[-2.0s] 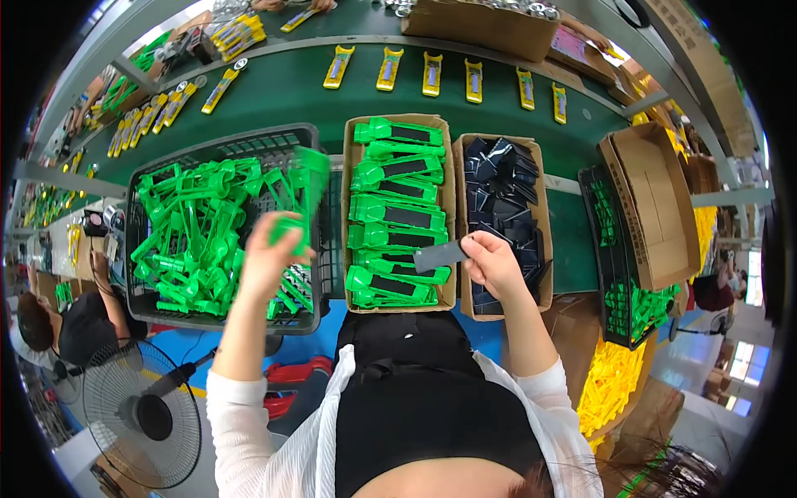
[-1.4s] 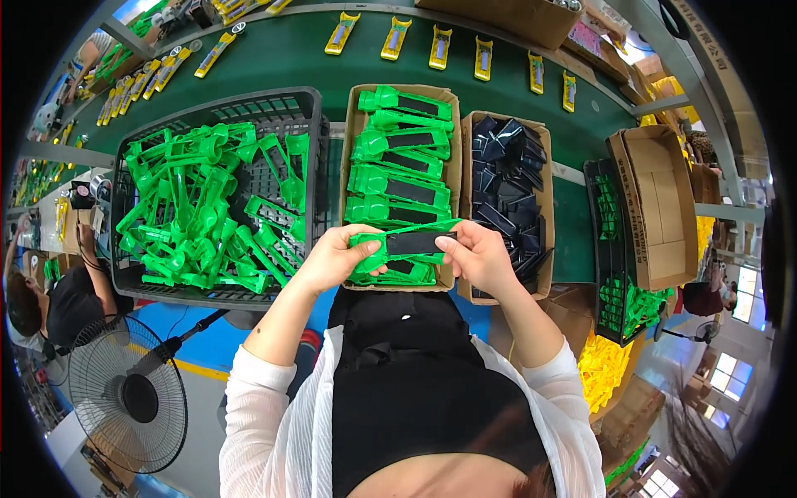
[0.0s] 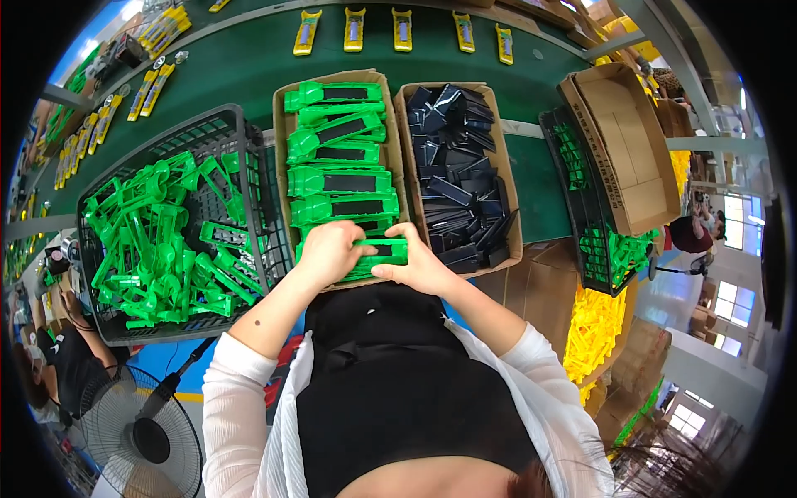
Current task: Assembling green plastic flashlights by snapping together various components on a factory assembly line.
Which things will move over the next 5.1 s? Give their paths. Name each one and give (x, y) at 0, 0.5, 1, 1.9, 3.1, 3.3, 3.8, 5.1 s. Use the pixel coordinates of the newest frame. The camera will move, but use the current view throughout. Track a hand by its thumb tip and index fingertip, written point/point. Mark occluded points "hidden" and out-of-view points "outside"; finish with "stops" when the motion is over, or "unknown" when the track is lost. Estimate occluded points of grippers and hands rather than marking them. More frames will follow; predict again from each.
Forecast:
green plastic flashlight housing: (371, 253) (354, 213) (343, 206) hidden hidden hidden hidden hidden
black rectangular solar panel: (384, 250) (369, 208) (358, 206) hidden hidden hidden hidden hidden
green plastic flashlight housing: (228, 237) (228, 237) (231, 240) (328, 203) (352, 244) (356, 242) (366, 228) (331, 205)
black rectangular solar panel: hidden hidden (406, 195) (370, 214) (362, 240) (364, 239) (373, 231) (337, 203)
left hand: (370, 252)/(357, 245) (370, 236)/(356, 219) (256, 255)/(251, 237) (315, 238)/(341, 213) (330, 250)/(334, 241) (335, 252)/(337, 239) (364, 244)/(336, 251) (227, 201)/(221, 195)
right hand: (376, 270)/(391, 236) (459, 195)/(462, 185) (420, 205)/(420, 216) (349, 220)/(342, 215) (382, 234)/(410, 224) (387, 231)/(414, 223) (382, 233)/(399, 228) (474, 172)/(488, 165)

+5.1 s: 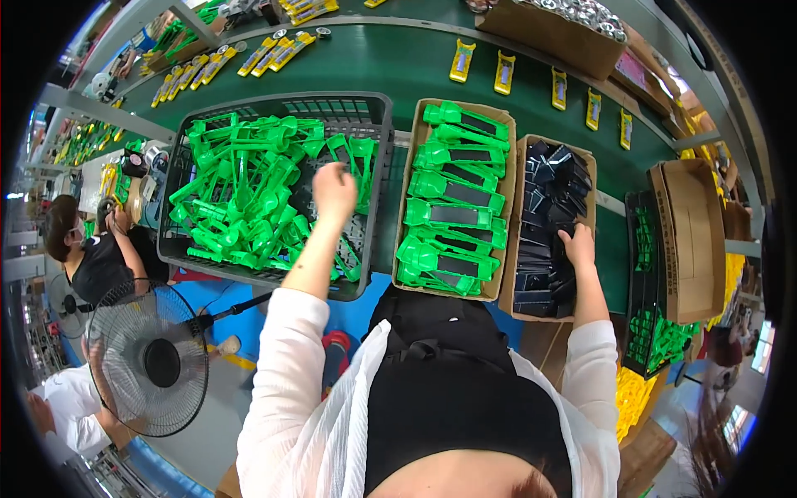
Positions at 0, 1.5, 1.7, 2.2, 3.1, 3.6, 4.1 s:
green plastic flashlight housing: (342, 159) (494, 230) (462, 205) (467, 256) (461, 265) (470, 261) (463, 266)
black rectangular solar panel: (567, 230) (488, 240) (485, 240) (481, 261) (469, 265) stops
left hand: (348, 176)/(344, 169) (472, 244)/(476, 240) (445, 227)/(453, 223) (449, 252)/(452, 244) (444, 263)/(446, 257) (461, 264)/(445, 258) (457, 264)/(445, 267)
right hand: (564, 231)/(577, 229) (485, 258)/(488, 249) (504, 255)/(509, 262) (510, 268)/(515, 278) (488, 264)/(504, 266) (497, 267)/(504, 268) (491, 265)/(489, 268)

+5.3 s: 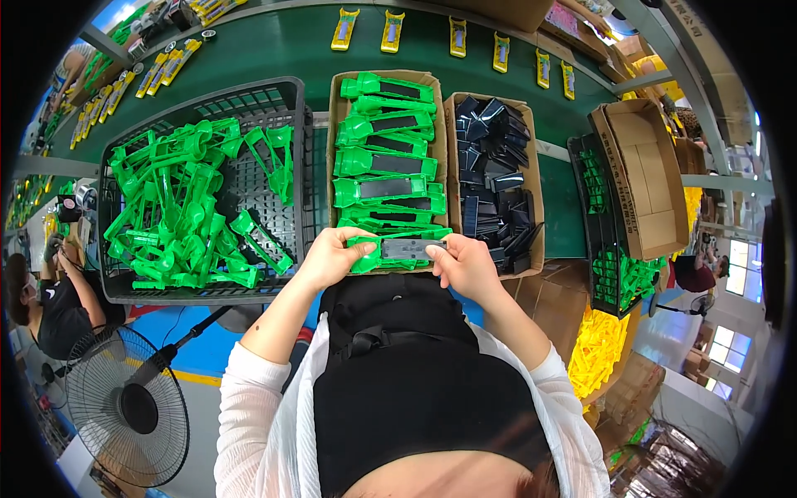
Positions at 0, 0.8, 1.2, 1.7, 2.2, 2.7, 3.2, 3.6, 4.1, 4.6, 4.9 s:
black rectangular solar panel: (412, 249) (405, 248) (402, 245) (406, 250) (415, 233) (408, 232) (408, 232) (408, 232) (408, 232) hidden hidden
green plastic flashlight housing: (261, 242) (261, 242) (261, 242) (261, 242) (261, 242) (258, 256) (255, 175) (350, 202) (372, 213) (298, 189) (267, 181)
black rectangular solar panel: hidden hidden hidden hidden hidden hidden hidden (490, 182) (476, 166) (357, 214) (367, 209)
left hand: (373, 247)/(376, 242) (381, 252)/(379, 245) (386, 254)/(376, 243) (389, 257)/(384, 249) (411, 257)/(406, 251) (241, 228)/(247, 215) (249, 210)/(258, 219) (328, 239)/(336, 280) (346, 245)/(356, 290) (303, 226)/(316, 222) (266, 227)/(283, 216)
right hand: (431, 249)/(443, 263) (420, 242)/(432, 239) (413, 243)/(428, 238) (410, 270)/(417, 246) (425, 257)/(429, 247) (490, 218)/(500, 218) (476, 207)/(486, 208) (492, 184)/(493, 190) (486, 187)/(484, 188) (370, 219)/(376, 218) (385, 213)/(383, 208)

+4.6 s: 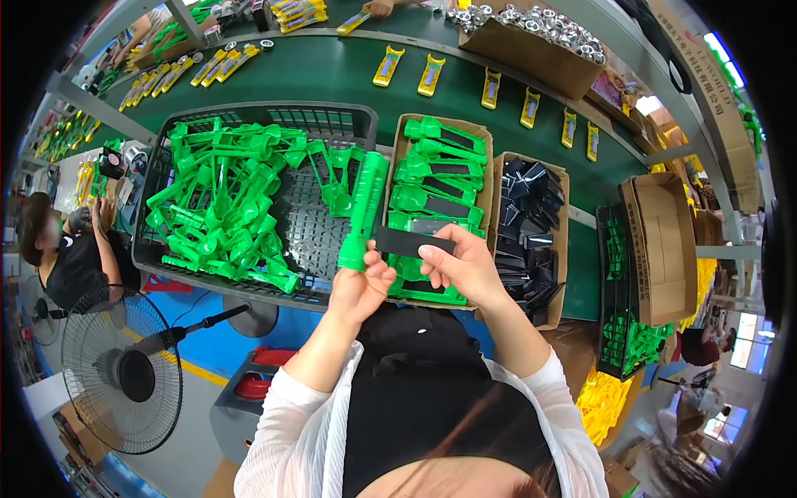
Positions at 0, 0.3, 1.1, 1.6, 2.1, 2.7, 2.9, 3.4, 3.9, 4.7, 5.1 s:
green plastic flashlight housing: (364, 210) (340, 196) (420, 210) (407, 235) (411, 264) (418, 261) (418, 261) (422, 254) (418, 272) (445, 253) (424, 227)
black rectangular solar panel: (413, 244) (421, 241) (434, 223) (452, 254) (428, 262) (427, 258) (424, 259) (430, 251) (425, 270) (450, 257) (425, 228)
left hand: (358, 245)/(371, 244) (327, 237)/(344, 231) (402, 239)/(416, 230) (383, 247)/(389, 235) (392, 259)/(397, 255) (394, 263)/(398, 257) (392, 265)/(397, 258) (396, 260)/(399, 255) (397, 272)/(402, 263) (453, 253)/(434, 244) (449, 193)/(452, 165)
right hand: (425, 250)/(429, 251) (437, 248)/(434, 243) (432, 243)/(426, 239) (462, 264)/(466, 266) (444, 260)/(450, 269) (438, 258)/(470, 254) (446, 256)/(480, 243) (462, 254)/(472, 237) (449, 266)/(462, 266) (453, 261)/(471, 247) (534, 240)/(537, 229)

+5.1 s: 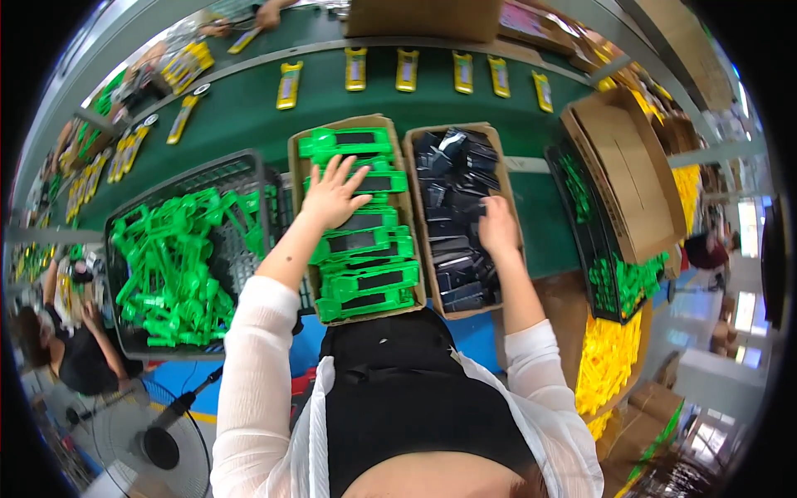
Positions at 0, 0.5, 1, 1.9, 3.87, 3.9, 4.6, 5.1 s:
green plastic flashlight housing: hidden hidden hidden (223, 241) (286, 222) (286, 223) (350, 283) (360, 276)
black rectangular solar panel: hidden hidden hidden (420, 239) (374, 249) (376, 252) (368, 277) (367, 273)
left hand: (369, 198)/(366, 168) (195, 256)/(181, 243) (230, 279)/(226, 269) (224, 284)/(223, 280) (290, 272)/(292, 253) (284, 266)/(287, 249) (323, 286)/(330, 282) (332, 284)/(339, 276)
right hand: (481, 215)/(482, 202) (494, 215)/(499, 214) (471, 217)/(480, 224) (416, 242)/(412, 241) (384, 258)/(379, 267) (388, 260)/(385, 269) (381, 278)/(399, 288) (383, 268)/(414, 246)

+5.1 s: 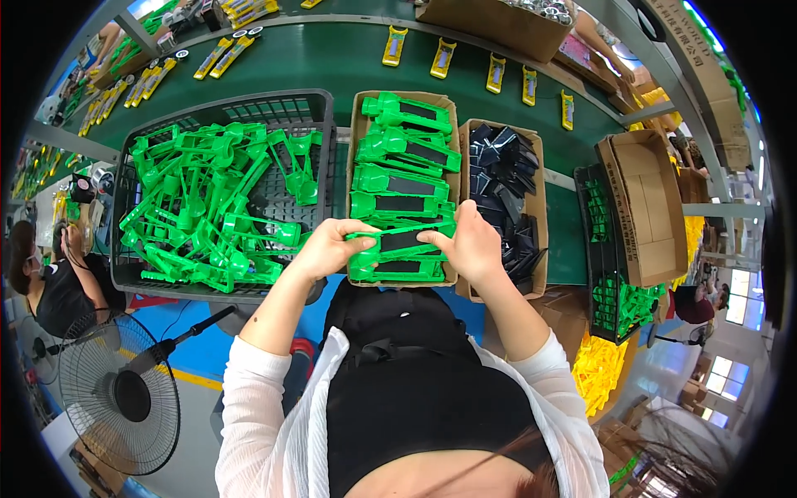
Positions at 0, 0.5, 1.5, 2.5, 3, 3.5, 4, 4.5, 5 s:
left hand: (373, 243)/(381, 235) (400, 248)/(377, 245) (582, 310)/(617, 227) unknown
right hand: (426, 235)/(458, 220) (425, 244)/(445, 242) (446, 263)/(447, 263) (480, 292)/(480, 287) (505, 289)/(508, 284) (490, 274)/(492, 266) (426, 273)/(430, 268) (417, 286)/(419, 284) (451, 253)/(453, 251)

